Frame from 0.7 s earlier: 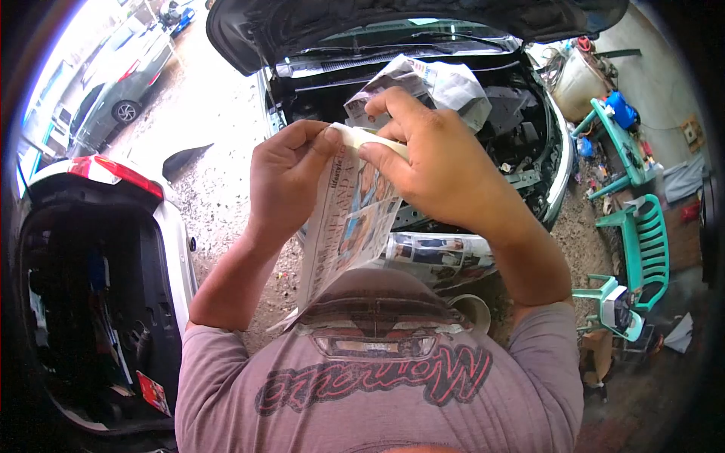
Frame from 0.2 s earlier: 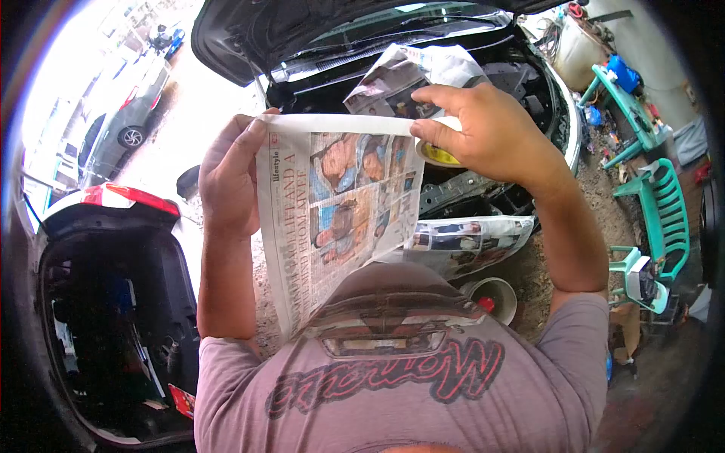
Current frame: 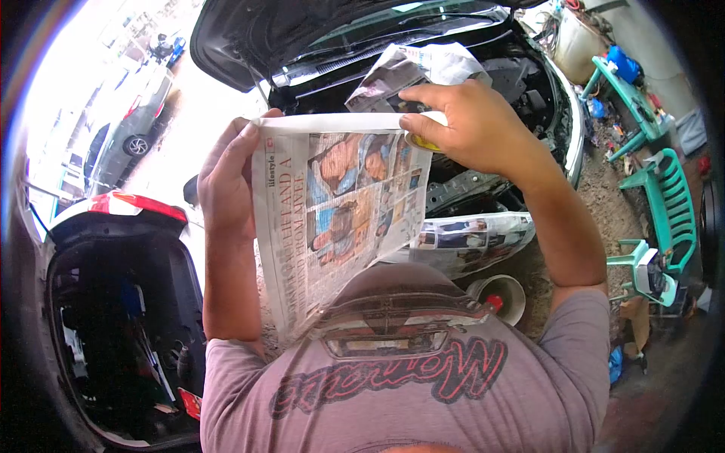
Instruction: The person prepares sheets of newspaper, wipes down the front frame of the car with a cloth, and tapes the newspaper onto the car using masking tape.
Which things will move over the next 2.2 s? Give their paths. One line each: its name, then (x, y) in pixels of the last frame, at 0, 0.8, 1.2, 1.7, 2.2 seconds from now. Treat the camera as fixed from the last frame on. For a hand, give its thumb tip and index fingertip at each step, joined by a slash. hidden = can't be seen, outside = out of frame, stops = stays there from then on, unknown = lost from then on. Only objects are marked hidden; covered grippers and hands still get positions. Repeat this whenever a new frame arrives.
newspaper sheet with color photos: (340, 217) (306, 137) (311, 94) (313, 103) (321, 110)
roll of masking tape: (431, 133) (376, 53) (375, 4) (365, 14) (355, 21)
left hand: (250, 127)/(271, 125) outside outside outside (258, 17)/outside
right hand: (407, 122)/(409, 97) (376, 43)/(363, 36) (363, 1)/outside (357, 5)/(361, 4) (345, 23)/(350, 10)

